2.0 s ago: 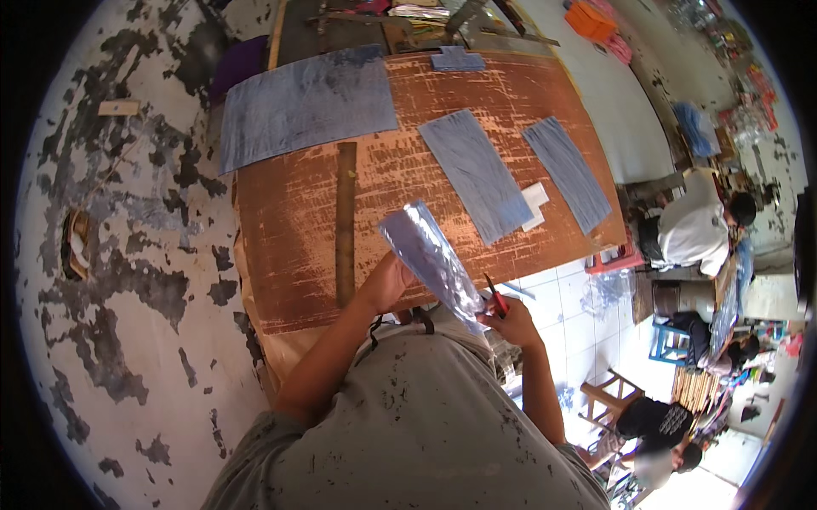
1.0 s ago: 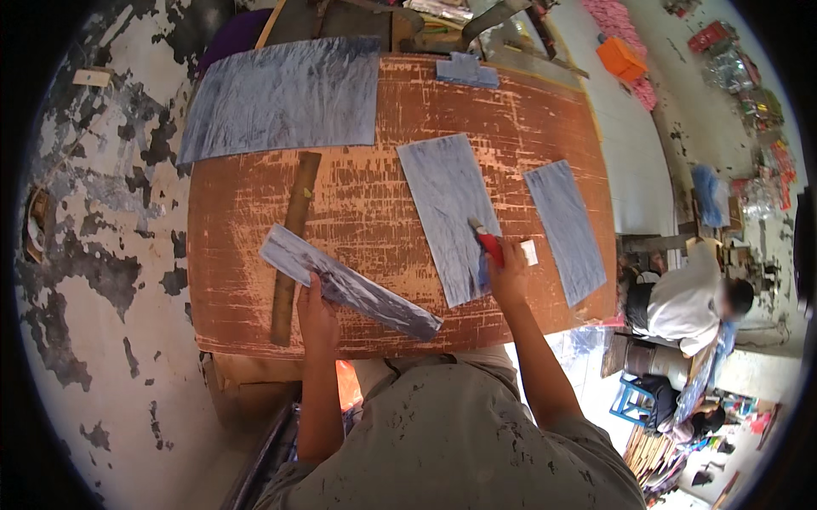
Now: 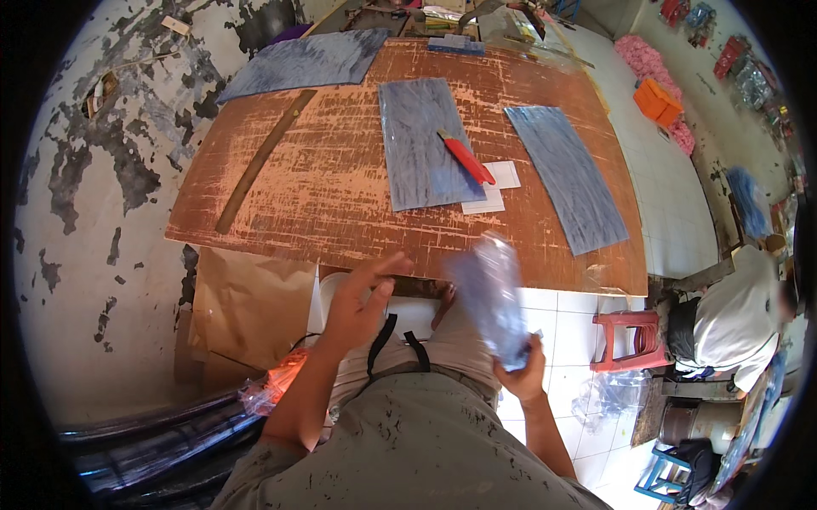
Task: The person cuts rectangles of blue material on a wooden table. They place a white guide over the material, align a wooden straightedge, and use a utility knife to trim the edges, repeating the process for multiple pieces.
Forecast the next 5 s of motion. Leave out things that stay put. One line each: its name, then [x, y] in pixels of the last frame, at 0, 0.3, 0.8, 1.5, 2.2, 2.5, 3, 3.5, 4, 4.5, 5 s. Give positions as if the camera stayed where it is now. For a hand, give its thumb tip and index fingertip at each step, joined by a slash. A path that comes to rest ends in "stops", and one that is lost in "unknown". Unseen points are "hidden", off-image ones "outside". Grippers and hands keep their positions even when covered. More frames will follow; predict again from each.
narrow blue marbled strip: [492, 301] [524, 376] hidden hidden hidden hidden hidden hidden hidden [498, 368] [501, 334]
left hand: [388, 280]/[396, 256] [374, 236]/[371, 208] [422, 232]/[423, 204] [355, 295]/[388, 270] [209, 381]/[338, 385] [188, 381]/[294, 362] [192, 398]/[320, 396] [276, 321]/[340, 279] [337, 227]/[326, 203] [333, 221]/[325, 201] [337, 219]/[330, 201]
right hand: [493, 362]/[523, 330] [507, 423]/[533, 411] unknown

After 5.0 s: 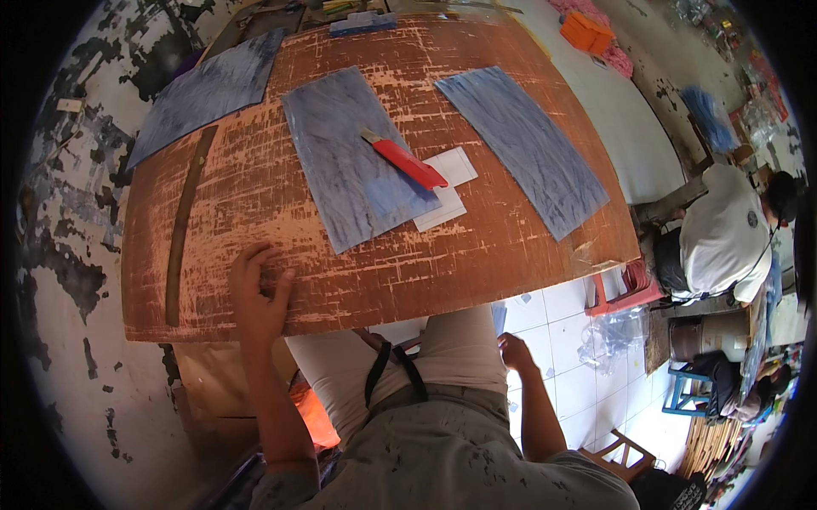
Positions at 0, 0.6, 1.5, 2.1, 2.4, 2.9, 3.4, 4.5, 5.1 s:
narrow blue marbled strip: [499, 316] [502, 320] [511, 335] stops
red utility knife: [406, 161] [404, 155] [511, 225] [499, 226] [509, 219] [384, 169] [399, 139] [424, 131] [418, 152]
blue marbled rectangular sheet: [356, 157] [356, 157] [358, 149] [348, 164] [293, 190] [257, 248] [261, 265] [304, 241] [313, 233]
white T-shaped template: [443, 189] [443, 189] [443, 189] [443, 189] [443, 189] [368, 180] [382, 169] [382, 195] [378, 206]
left hand: [286, 272]/[272, 252] [296, 266]/[281, 248] [326, 117]/[305, 87] [277, 117]/[265, 116] [188, 178]/[192, 182] [163, 290]/[170, 282] [184, 323]/[183, 312] [336, 278]/[304, 221] [378, 254]/[359, 193]
right hand: [500, 343]/[501, 346] [419, 180]/[425, 146] [491, 233]/[507, 244] [486, 239]/[507, 251] [486, 230]/[509, 241] [391, 204]/[405, 178] [412, 185]/[416, 151] [420, 178]/[428, 162] [418, 181]/[429, 167]

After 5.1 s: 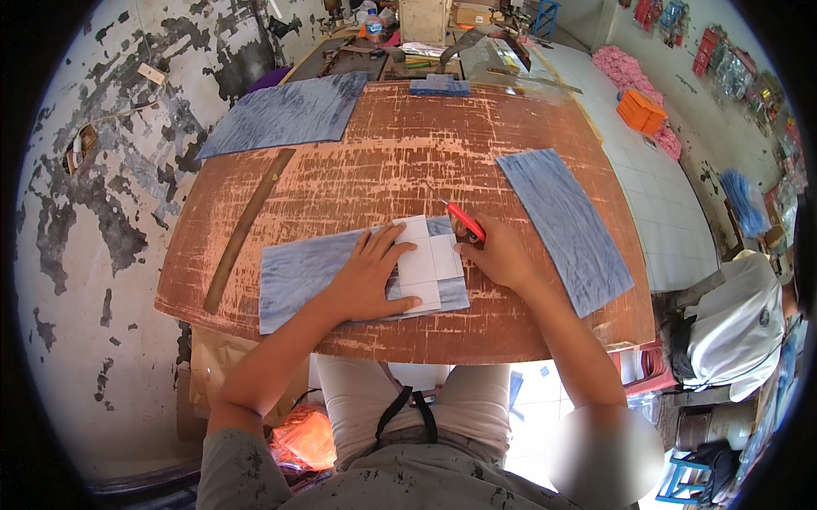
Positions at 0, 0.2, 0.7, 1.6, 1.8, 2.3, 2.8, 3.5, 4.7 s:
red utility knife: [466, 222] [469, 226] [472, 233] [470, 231] [469, 232] [469, 233] [471, 234] [471, 231] [492, 219]
blue marbled rectangular sheet: [364, 273] [362, 271] [363, 270] [370, 269] [368, 271] [369, 271] [369, 270] [368, 268] [340, 281]
left hand: [416, 303]/[409, 248] [414, 304]/[407, 247] [412, 305]/[407, 250] [412, 318]/[410, 244] stops
right hand: [462, 247]/[473, 236] [456, 255]/[463, 234] [459, 253]/[465, 237] [458, 256]/[469, 243] [457, 255]/[469, 242] [459, 255]/[470, 243] [462, 257]/[465, 243] [462, 258]/[465, 242] [491, 231]/[511, 211]

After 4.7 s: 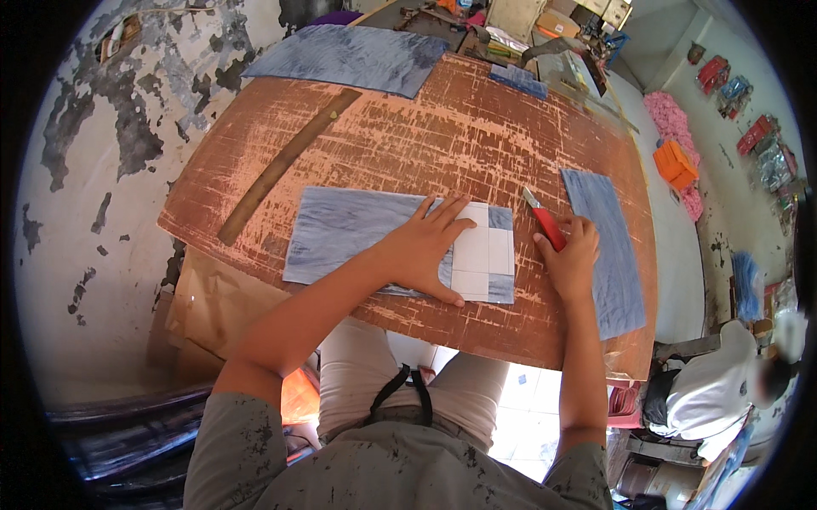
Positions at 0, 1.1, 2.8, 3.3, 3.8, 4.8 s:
wooden straightedge: [286, 161] [284, 155] [406, 249] [423, 262] [428, 262] hidden
left hand: [456, 303]/[469, 222] [243, 206]/[228, 192] [405, 328]/[386, 285] [406, 276]/[401, 226] [421, 293]/[436, 216] unknown
right hand: [543, 236]/[566, 223] [467, 273]/[475, 243] stops

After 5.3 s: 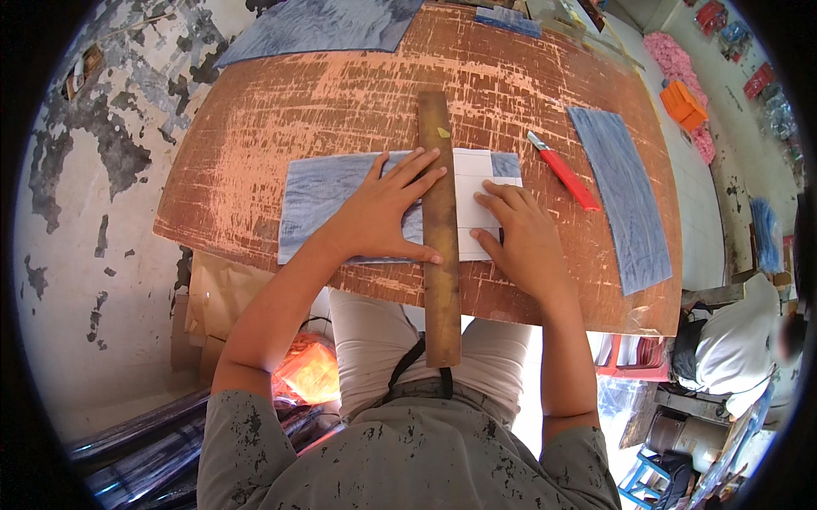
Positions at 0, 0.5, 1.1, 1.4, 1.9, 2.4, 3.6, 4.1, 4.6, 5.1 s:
white T-shaped template: [476, 204] [476, 204] [476, 204] [476, 204] [476, 204] [476, 204] [476, 204] [482, 198] [486, 197] [520, 185]
wooden straightedge: hidden hidden [436, 227] [434, 227] [434, 223] [434, 225] [434, 227] [433, 223] [435, 223] [439, 208]
right hand: [478, 231]/[483, 197] [479, 231]/[484, 197] [472, 232]/[479, 197] [471, 233]/[479, 197] [450, 285]/[463, 242] [449, 297]/[464, 253] [465, 285]/[467, 248] [463, 279]/[466, 244] [469, 280]/[473, 243] [513, 248]/[522, 223]

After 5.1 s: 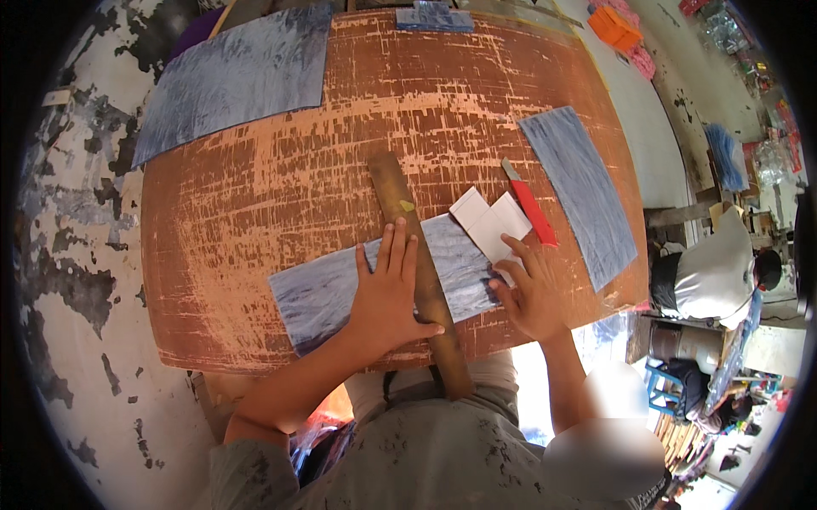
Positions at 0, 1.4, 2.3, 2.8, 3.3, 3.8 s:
red utility knife: [531, 207] [535, 202] [463, 264] [433, 243] [433, 253] [461, 328]
right hand: [494, 287]/[498, 263] [529, 219]/[552, 202] [446, 274]/[450, 263] [427, 252]/[440, 254] [424, 277]/[439, 264] [442, 343]/[461, 331]

